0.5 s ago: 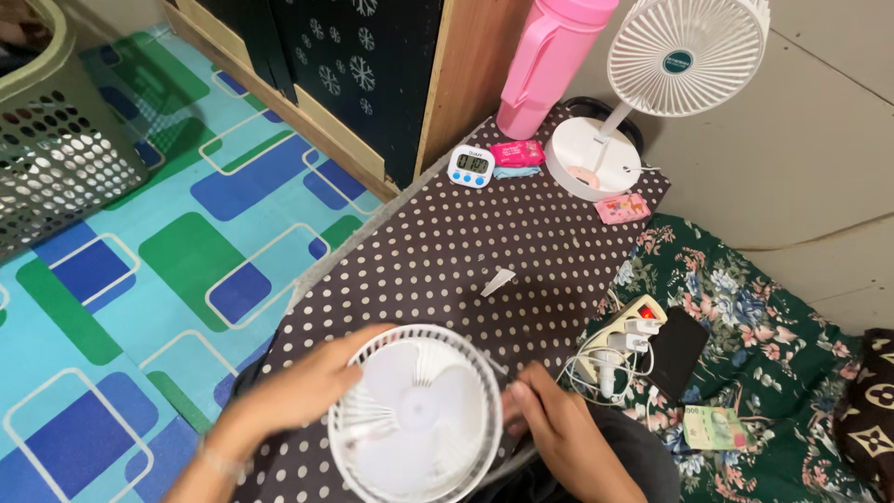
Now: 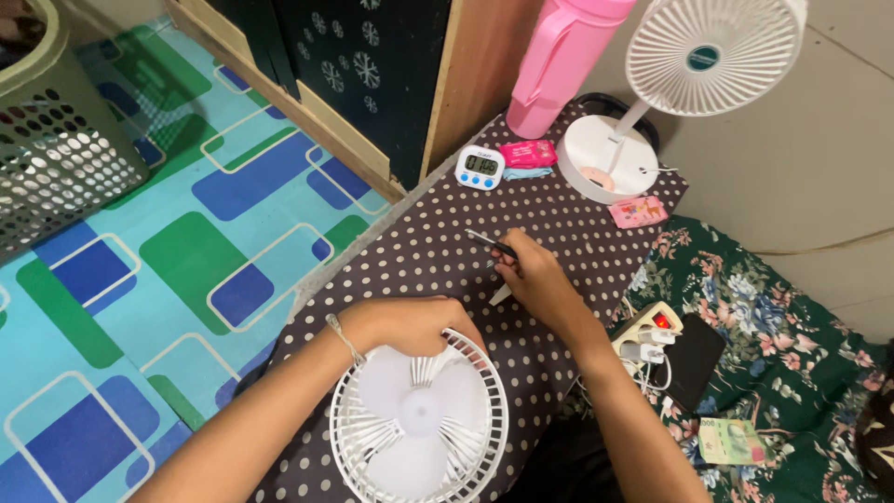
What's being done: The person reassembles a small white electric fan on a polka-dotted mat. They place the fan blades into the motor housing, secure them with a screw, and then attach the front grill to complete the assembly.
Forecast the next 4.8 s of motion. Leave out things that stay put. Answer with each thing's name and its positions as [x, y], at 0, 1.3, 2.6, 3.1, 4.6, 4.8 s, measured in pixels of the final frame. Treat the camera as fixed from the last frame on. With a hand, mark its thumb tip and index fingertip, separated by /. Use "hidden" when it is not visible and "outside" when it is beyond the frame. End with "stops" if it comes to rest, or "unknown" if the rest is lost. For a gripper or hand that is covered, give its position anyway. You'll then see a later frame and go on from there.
small black-handled screwdriver: [496, 245] [513, 230] [465, 408] [448, 407] [443, 365] [440, 356]
left hand: [436, 345]/[487, 353] [408, 468]/[449, 435] [401, 439]/[424, 353] [400, 434]/[417, 375] [401, 433]/[404, 361] [400, 417]/[404, 361]
right hand: [496, 266]/[504, 251] [512, 251]/[522, 242] [474, 415]/[470, 397] [468, 422]/[459, 393] [439, 388]/[456, 372] [437, 385]/[454, 369]

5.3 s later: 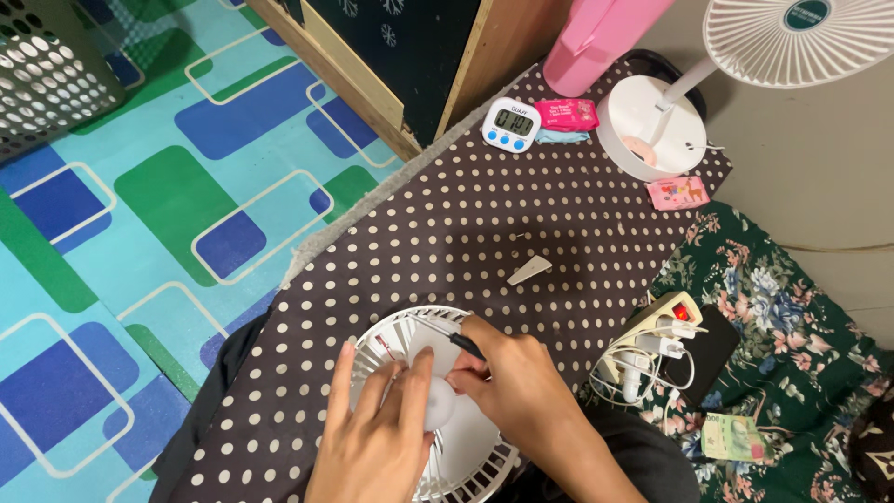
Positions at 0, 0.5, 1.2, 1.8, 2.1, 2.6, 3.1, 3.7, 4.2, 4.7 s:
small black-handled screwdriver: [453, 337] [501, 339] [495, 381] [487, 383] [467, 379] [467, 379] hidden hidden hidden hidden
left hand: [419, 432]/[420, 352] [412, 412]/[417, 350] [416, 423]/[417, 350] [419, 422]/[418, 350] [421, 422]/[418, 352] stops
right hand: [453, 376]/[463, 345] [500, 374]/[519, 353] [533, 423]/[507, 383] [523, 427]/[496, 382] [464, 390]/[493, 385] [476, 393]/[492, 380] [465, 394]/[482, 372] [477, 402]/[456, 374] [457, 391]/[489, 372] [490, 390]/[481, 378]

